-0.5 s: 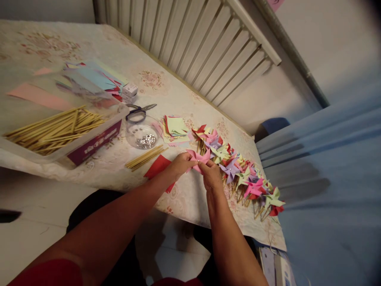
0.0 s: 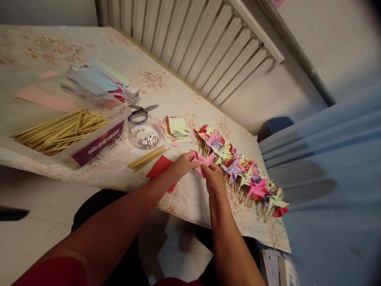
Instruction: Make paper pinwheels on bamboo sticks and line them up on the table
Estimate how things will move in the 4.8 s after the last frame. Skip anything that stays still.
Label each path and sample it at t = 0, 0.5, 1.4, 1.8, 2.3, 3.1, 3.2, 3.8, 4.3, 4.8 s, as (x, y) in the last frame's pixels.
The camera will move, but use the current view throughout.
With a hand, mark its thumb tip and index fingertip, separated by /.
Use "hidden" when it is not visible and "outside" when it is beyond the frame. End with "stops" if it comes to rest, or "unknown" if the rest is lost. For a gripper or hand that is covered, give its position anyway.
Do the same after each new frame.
pink paper pinwheel: (202, 161) (201, 162) (194, 188) (190, 196) (191, 194) (200, 195) (201, 186) (197, 158) (197, 161) (199, 162)
bamboo stick: hidden hidden hidden hidden (152, 159) (179, 167) (182, 168) (204, 175) (211, 175) (213, 177)
left hand: (204, 164)/(200, 163) (203, 161)/(195, 161) (195, 188)/(192, 182) (192, 196)/(185, 186) (192, 194)/(186, 187) (201, 194)/(198, 188) (201, 185)/(198, 181) (198, 158)/(196, 154) (198, 159)/(196, 156) (200, 160)/(198, 158)
right hand: (201, 164)/(199, 163) (203, 178)/(202, 180) unknown

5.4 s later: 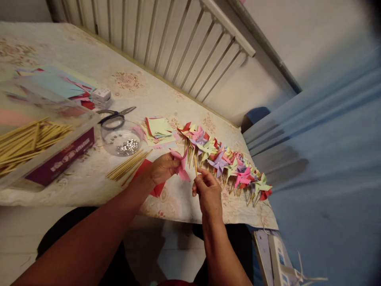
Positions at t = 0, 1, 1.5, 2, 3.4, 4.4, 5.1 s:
pink paper pinwheel: (181, 164) (182, 171) (194, 212) (215, 248) (232, 274) (229, 270) (227, 269)
bamboo stick: (197, 176) (195, 176) (218, 197) (237, 213) (250, 229) (246, 228) (245, 229)
left hand: (182, 163)/(180, 162) (184, 169)/(178, 172) (199, 208)/(189, 210) (225, 248)/(208, 243) (245, 274)/(222, 265) (239, 271)/(223, 265) (239, 273)/(221, 266)
right hand: (196, 176)/(196, 170) (195, 180)/(195, 177) (218, 198)/(215, 192) (238, 213)/(234, 214) (252, 226)/(248, 230) (248, 226)/(245, 228) (246, 224)/(244, 226)

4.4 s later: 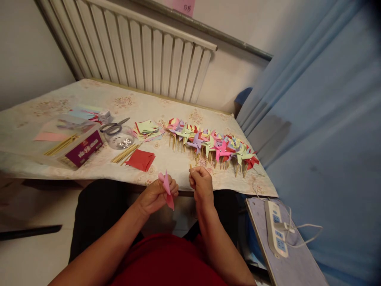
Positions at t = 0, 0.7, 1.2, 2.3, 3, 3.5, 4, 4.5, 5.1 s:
bamboo stick: (192, 172) (192, 173) (193, 174) (193, 177) (193, 178) (193, 180) (192, 180) (191, 180) (188, 181)
right hand: (191, 170)/(193, 173) (191, 169)/(193, 173) (192, 170)/(191, 170) (191, 170)/(191, 171) (191, 171)/(190, 170) (191, 173)/(189, 170) (191, 175)/(189, 169) (190, 173)/(190, 173) (187, 179)/(184, 173)

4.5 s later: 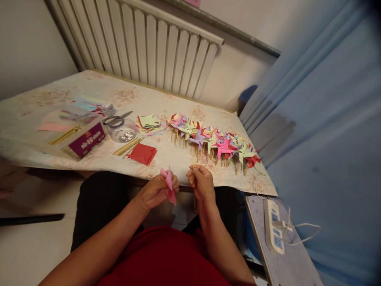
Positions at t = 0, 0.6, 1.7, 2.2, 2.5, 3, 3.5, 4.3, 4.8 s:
bamboo stick: (193, 175) (189, 175) (181, 180) (182, 180) (181, 178) (174, 180) (171, 181) stops
right hand: (192, 167)/(192, 168) (189, 174)/(186, 168) (181, 176)/(181, 181) (182, 177)/(180, 178) (181, 179)/(178, 174) (174, 182)/(169, 177) (171, 184)/(168, 179) stops

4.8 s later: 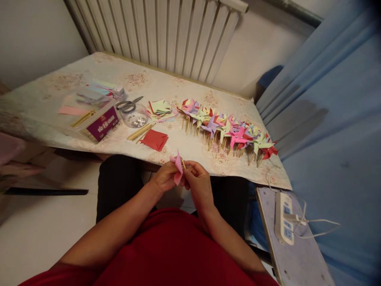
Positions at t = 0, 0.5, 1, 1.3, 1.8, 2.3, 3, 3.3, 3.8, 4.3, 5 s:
pink paper pinwheel: (178, 167) (179, 167) (180, 165) (181, 165) (180, 164) (184, 161) (181, 155) stops
left hand: (185, 168)/(183, 171) (185, 167)/(181, 167) (186, 166)/(183, 165) (185, 165)/(183, 164) (184, 163)/(180, 163) (185, 160)/(183, 160) (181, 152)/(175, 155) stops
right hand: (184, 169)/(181, 164) (183, 168)/(181, 164) (185, 167)/(184, 165) (186, 167)/(182, 164) (182, 169)/(179, 161) (186, 169)/(182, 162) (186, 168)/(184, 170) stops

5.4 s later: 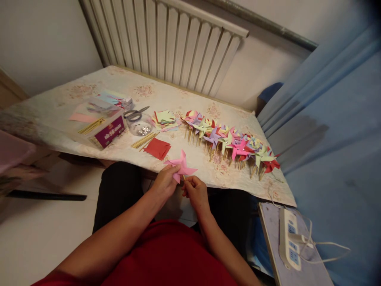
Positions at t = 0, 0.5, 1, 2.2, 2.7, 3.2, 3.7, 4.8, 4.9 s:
pink paper pinwheel: (182, 167) (183, 166) (186, 165) (185, 164) (186, 163) (184, 164) (185, 164) (180, 156) (182, 156)
bamboo stick: (185, 180) (185, 180) (189, 180) (188, 182) (189, 182) (188, 184) (189, 188) (187, 179) (189, 178)
left hand: (182, 164)/(178, 168) (183, 164)/(179, 168) (181, 165)/(179, 169) (183, 168)/(183, 171) (189, 178)/(188, 181) (189, 182)/(189, 180) (189, 183)/(188, 181) (182, 171)/(180, 169) (179, 168)/(177, 165)
right hand: (184, 180)/(183, 183) (185, 180)/(185, 183) (189, 179)/(189, 180) (189, 182)/(186, 174) (189, 180)/(187, 173) (187, 181)/(185, 172) (186, 181)/(185, 172) (188, 182)/(187, 183) (189, 181)/(188, 181)

